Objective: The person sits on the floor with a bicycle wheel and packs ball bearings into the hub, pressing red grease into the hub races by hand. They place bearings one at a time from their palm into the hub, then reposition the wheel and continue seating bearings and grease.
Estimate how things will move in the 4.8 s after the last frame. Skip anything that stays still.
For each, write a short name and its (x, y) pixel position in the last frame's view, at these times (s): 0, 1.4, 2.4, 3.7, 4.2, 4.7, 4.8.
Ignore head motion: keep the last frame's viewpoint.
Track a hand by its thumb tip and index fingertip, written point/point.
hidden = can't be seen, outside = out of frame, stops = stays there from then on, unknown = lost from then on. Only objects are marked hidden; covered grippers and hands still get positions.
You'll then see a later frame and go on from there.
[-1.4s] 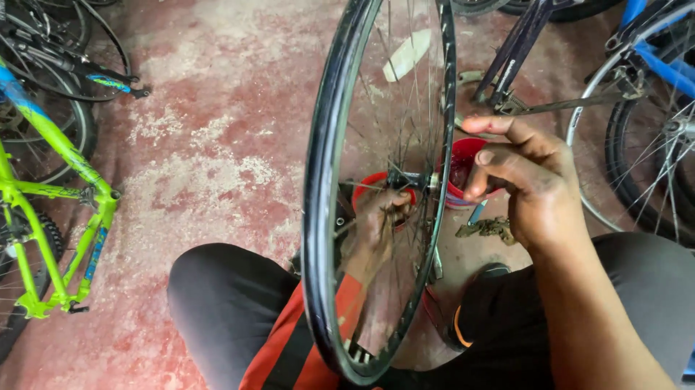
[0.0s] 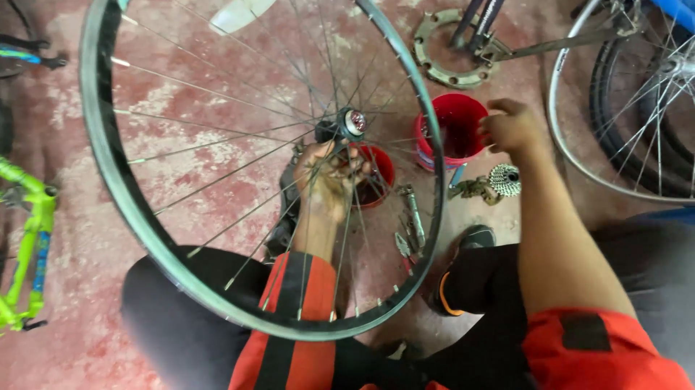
black spoked bicycle wheel: (329, 128) (320, 153) (326, 135) (330, 136) stops
left hand: (324, 144)/(341, 143) (318, 168)/(326, 170) (322, 158)/(329, 156) (327, 158)/(331, 159) (327, 157)/(334, 158) (325, 153)/(341, 156) (325, 152)/(342, 154)
right hand: (486, 123)/(487, 105) (442, 116)/(434, 110) (411, 183)/(377, 129) (399, 172)/(376, 137) (408, 166)/(369, 122) (401, 160)/(385, 133) (404, 159)/(387, 130)

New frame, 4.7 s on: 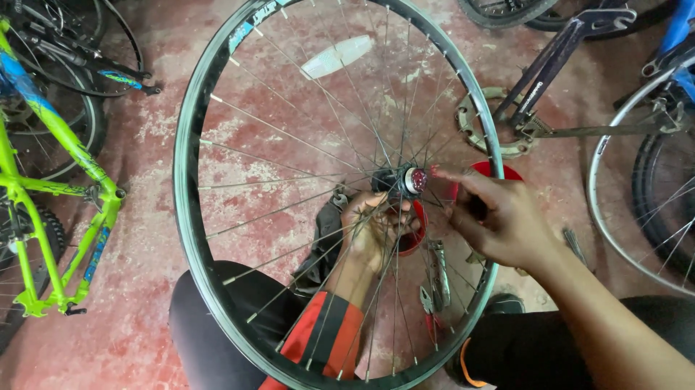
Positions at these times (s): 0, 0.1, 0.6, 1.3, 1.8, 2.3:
black spoked bicycle wheel: (387, 180) (386, 180) (367, 175) (360, 182) stops
left hand: (378, 192)/(391, 197) (378, 191)/(392, 195) (364, 188)/(378, 188) (356, 193)/(368, 190) stops
right hand: (453, 211)/(443, 185) (455, 211)/(444, 182) (511, 188)/(521, 168) (477, 223)/(473, 216) (457, 228)/(483, 215) (441, 242)/(480, 224)

